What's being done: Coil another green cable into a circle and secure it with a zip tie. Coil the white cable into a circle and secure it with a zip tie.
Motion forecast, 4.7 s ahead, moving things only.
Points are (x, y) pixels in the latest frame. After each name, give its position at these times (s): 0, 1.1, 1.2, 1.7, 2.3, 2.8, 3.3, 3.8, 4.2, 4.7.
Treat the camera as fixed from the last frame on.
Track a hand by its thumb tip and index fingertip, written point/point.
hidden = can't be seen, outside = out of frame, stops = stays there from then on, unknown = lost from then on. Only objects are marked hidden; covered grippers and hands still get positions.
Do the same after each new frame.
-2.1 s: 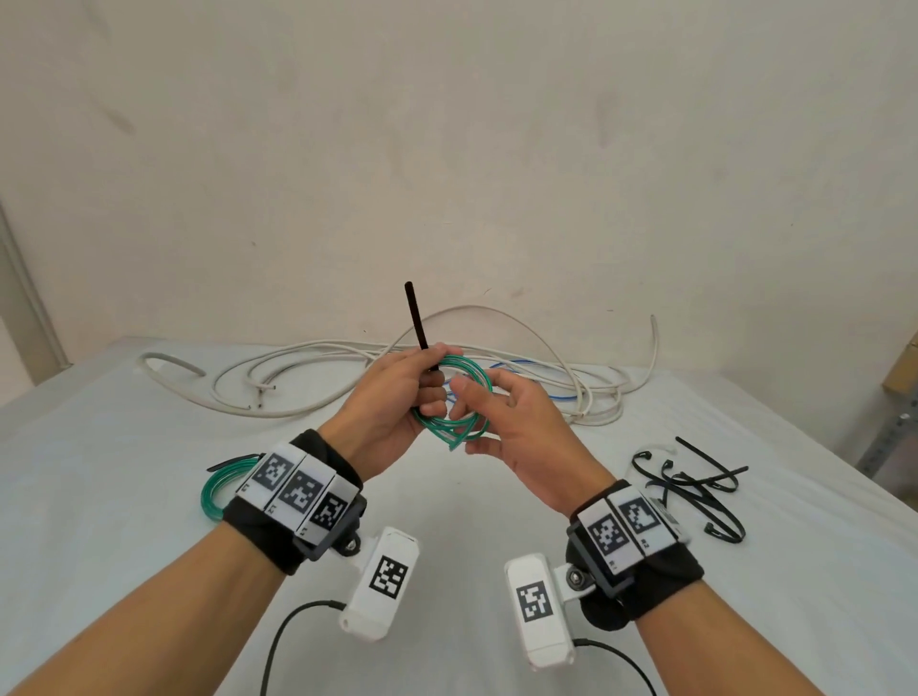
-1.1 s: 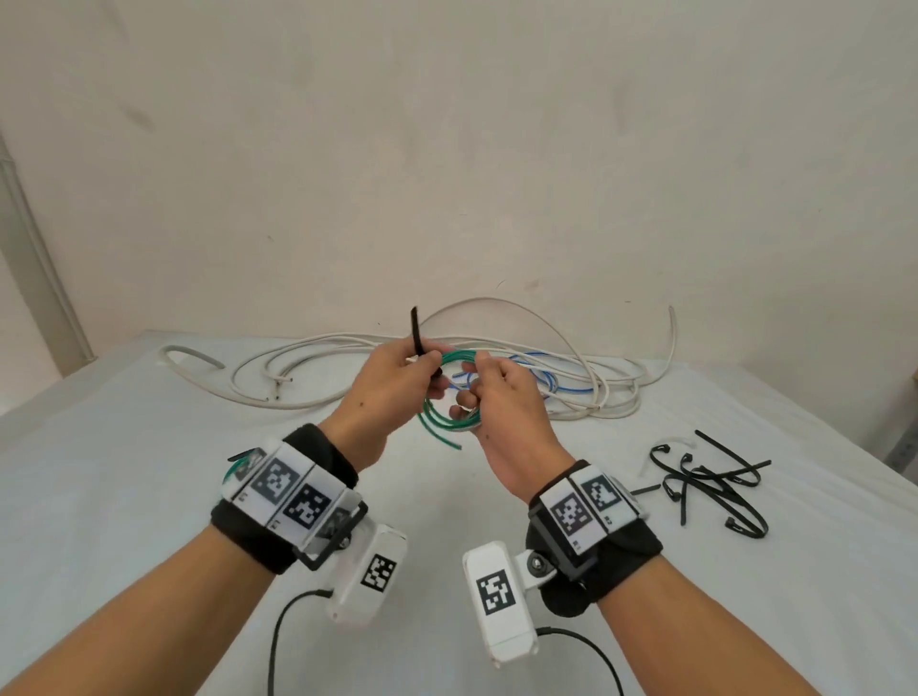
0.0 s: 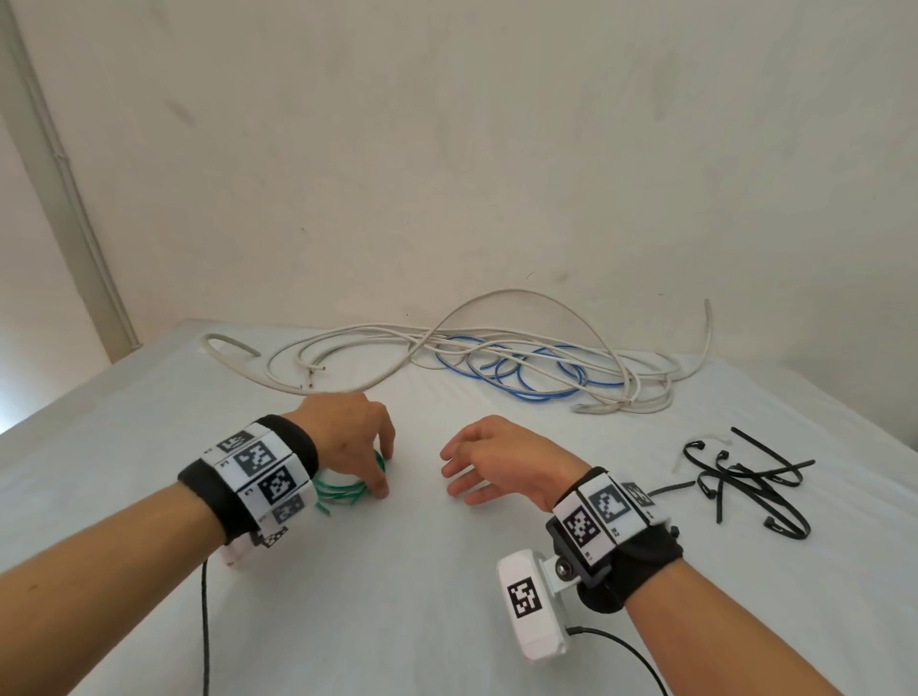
coiled green cable with black zip tie: (344, 481) (283, 470) stops
thick white cable: (438, 327) (427, 331) (427, 331) (414, 340) (562, 252) (590, 219) (547, 243) (510, 239) (535, 253) (604, 254)
left hand: (395, 495)/(390, 455) (297, 370)/(272, 362) (314, 334)/(296, 328) (406, 263)/(410, 187) (489, 271)/(551, 271) (583, 208)/(546, 227) (547, 251)/(500, 271) (490, 201)/(488, 238) (532, 209)/(499, 226) (613, 186)/(587, 235)
right hand: (460, 451)/(445, 459) (465, 424)/(459, 436) (459, 411)/(453, 422) (488, 339)/(485, 338) (617, 240)/(592, 235) (618, 273)/(595, 307) (592, 276)/(556, 291) (504, 285)/(478, 295) (576, 274)/(563, 291) (600, 298)/(584, 294)

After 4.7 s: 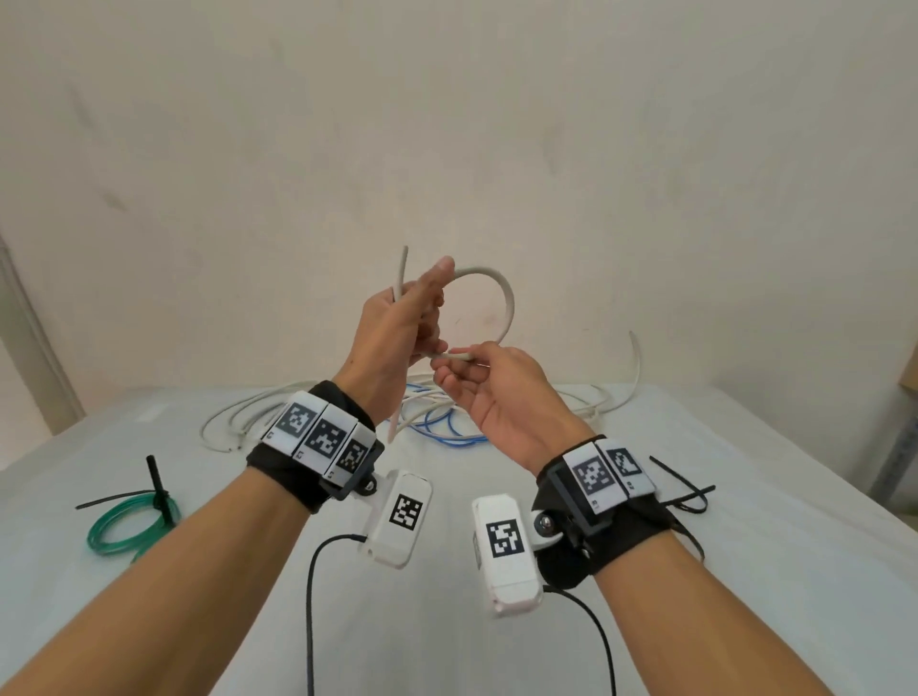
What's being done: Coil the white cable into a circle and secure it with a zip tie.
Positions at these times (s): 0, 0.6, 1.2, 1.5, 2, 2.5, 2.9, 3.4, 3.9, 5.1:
thick white cable: (462, 316) (382, 353) (333, 360) (333, 362) (361, 384) (388, 406) (392, 422) (390, 417) (385, 391) (344, 384)
left hand: (449, 260)/(436, 302) (367, 282)/(358, 333) (289, 300)/(304, 338) (301, 312)/(307, 347) (292, 310)/(301, 348) (368, 351)/(349, 380) (388, 369)/(361, 395) (394, 385)/(379, 408) (383, 388)/(378, 410) (296, 351)/(304, 358)
right hand: (467, 355)/(449, 353) (409, 299)/(411, 328) (361, 354)/(359, 387) (352, 392)/(343, 436) (416, 374)/(410, 376) (418, 372)/(405, 373) (428, 363)/(409, 380) (458, 343)/(414, 362) (420, 332)/(385, 364) (337, 415)/(354, 434)

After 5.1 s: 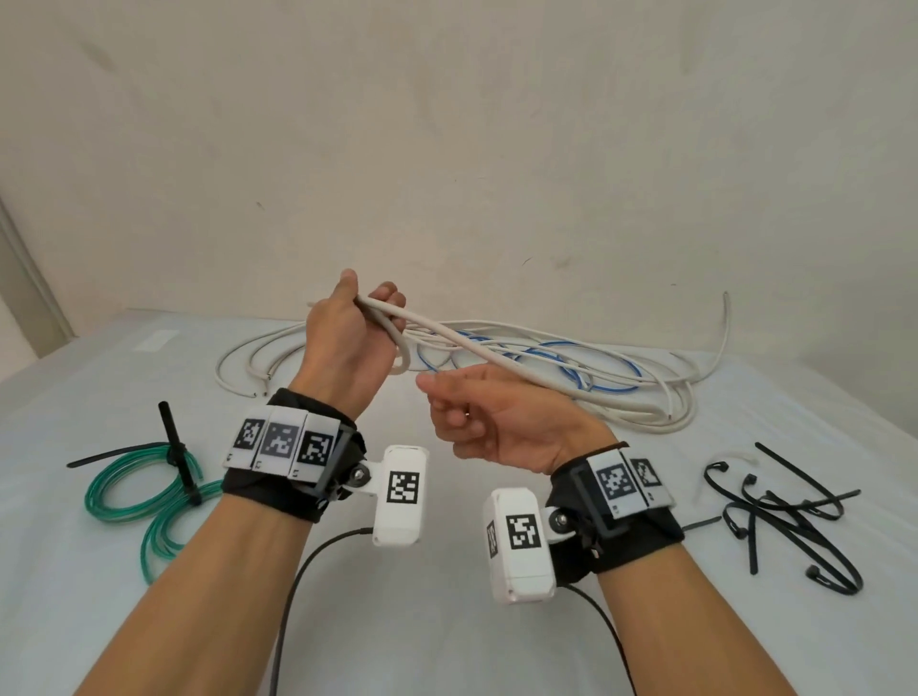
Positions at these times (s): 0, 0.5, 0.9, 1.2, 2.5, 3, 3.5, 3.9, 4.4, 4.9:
thick white cable: (409, 327) (397, 324) (418, 311) (466, 294) (500, 388) (503, 401) (502, 399) (527, 399) (491, 370) (428, 352)
left hand: (350, 279)/(361, 289) (368, 276)/(393, 287) (388, 237)/(383, 269) (432, 204)/(441, 245) (497, 316)/(467, 353) (502, 336)/(483, 368) (456, 299)/(488, 366) (519, 305)/(526, 401) (475, 278)/(487, 336) (361, 292)/(383, 316)
right hand: (418, 370)/(443, 398) (561, 248)/(451, 274) (463, 293)/(481, 345) (528, 287)/(529, 330) (601, 227)/(598, 284) (577, 241)/(554, 263) (626, 248)/(646, 283) (547, 296)/(577, 317) (521, 274)/(551, 290) (433, 392)/(468, 379)

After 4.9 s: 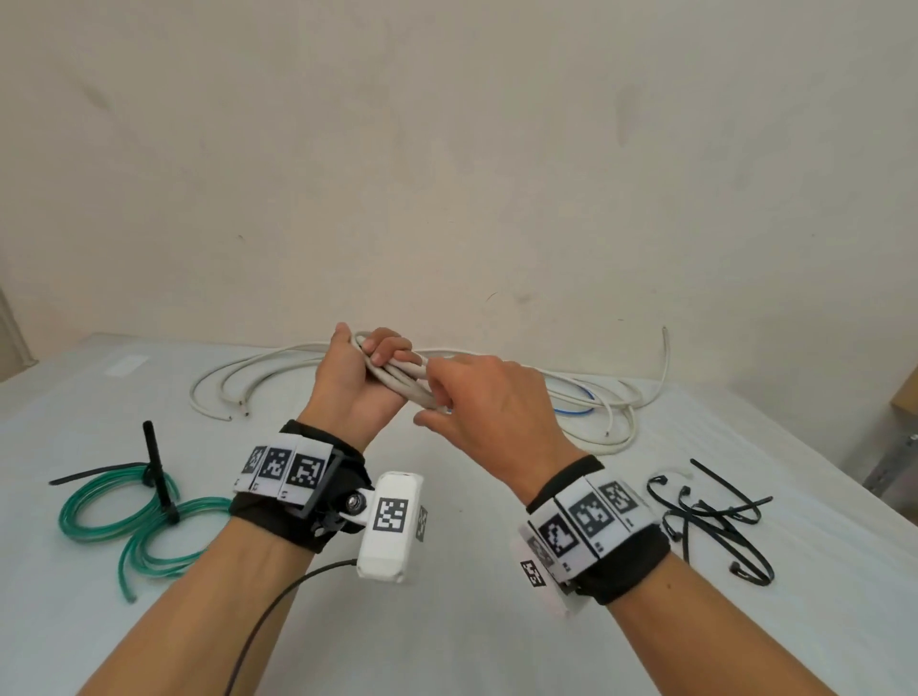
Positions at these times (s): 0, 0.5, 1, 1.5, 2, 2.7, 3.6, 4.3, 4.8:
thick white cable: (404, 376) (401, 353) (411, 336) (415, 331) (439, 328) (434, 330) (467, 401) (483, 394) (504, 387)
left hand: (343, 321)/(365, 343) (340, 298)/(351, 324) (355, 275)/(373, 321) (361, 296)/(383, 341) (389, 277)/(412, 337) (398, 270)/(404, 319) (462, 346)/(443, 372) (473, 333)/(448, 367) (461, 325)/(506, 368)
right hand: (408, 411)/(440, 400) (431, 406)/(456, 401) (469, 399)/(474, 393) (452, 366)/(443, 363) (492, 362)/(494, 362) (501, 341)/(493, 350) (501, 346)/(473, 375) (516, 331)/(503, 375) (554, 325)/(531, 379)

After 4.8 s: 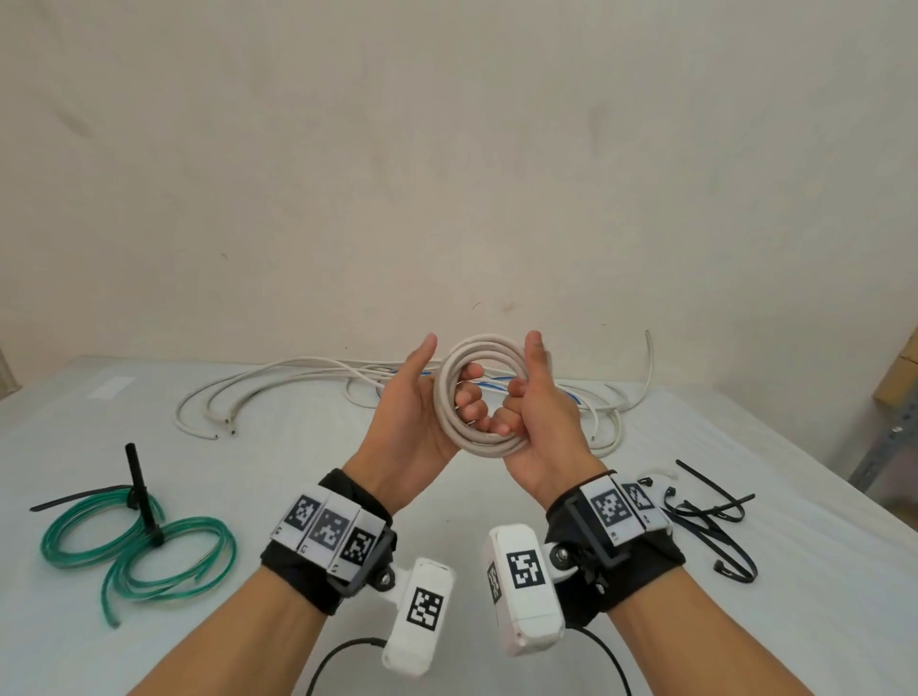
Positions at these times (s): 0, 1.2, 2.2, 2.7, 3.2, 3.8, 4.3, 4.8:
thick white cable: (483, 396) (490, 384) (487, 408) (463, 404) (465, 421) (464, 422) (450, 418) (450, 419)
black zip tie: (601, 550) (601, 550) (601, 550) (601, 550) (601, 550) (569, 541) (461, 462) (479, 480)
left hand: (439, 337)/(484, 377) (466, 330)/(491, 355) (448, 336)/(455, 400) (421, 348)/(416, 398) (426, 365)/(418, 408) (425, 363)/(415, 408) (414, 360)/(405, 403) (442, 359)/(408, 394)
right hand: (530, 333)/(510, 387) (563, 342)/(519, 387) (542, 337)/(524, 396) (536, 345)/(486, 409) (598, 501)/(628, 496) (562, 502)/(569, 499) (488, 422)/(478, 416) (469, 443)/(463, 443)

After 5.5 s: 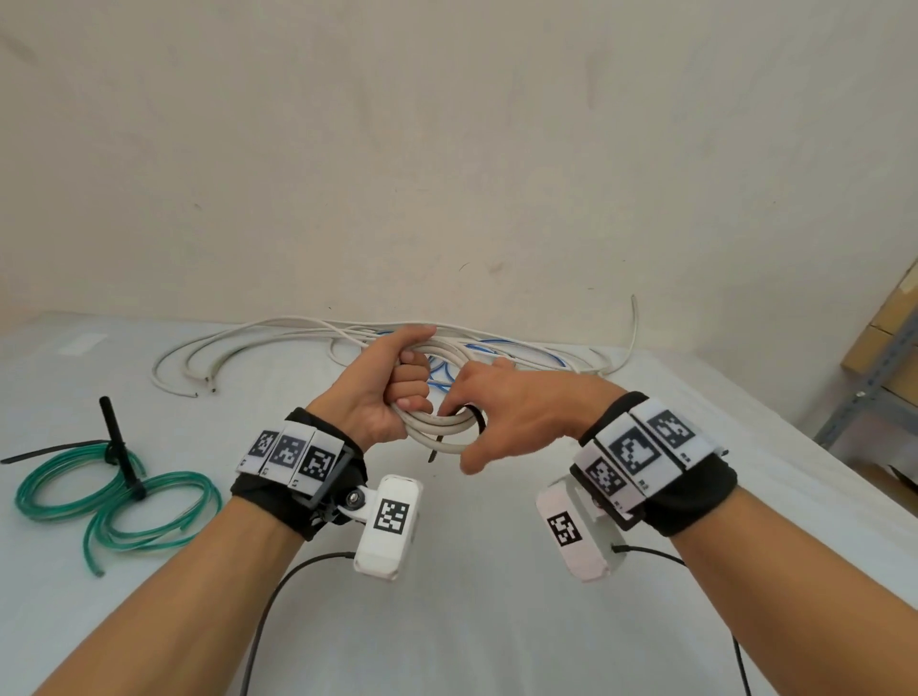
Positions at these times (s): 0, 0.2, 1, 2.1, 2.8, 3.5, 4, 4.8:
thick white cable: (439, 397) (435, 392) (475, 384) (501, 420) (514, 413) (516, 413) (510, 423) (506, 412)
black zip tie: (475, 416) (455, 460) (494, 414) (503, 376) (504, 356) (505, 360) (510, 363) (506, 346)
left hand: (439, 331)/(402, 360) (433, 333)/(402, 362) (447, 340)/(454, 369) (490, 380)/(487, 371) (500, 361)/(492, 350) (495, 364)/(492, 350) (500, 366)/(496, 353) (487, 346)/(478, 345)
right hand: (460, 467)/(451, 433) (424, 454)/(456, 440) (458, 374)/(454, 395) (496, 362)/(474, 376) (515, 345)/(498, 361) (514, 349)/(499, 366) (506, 374)/(492, 370) (503, 322)/(509, 344)

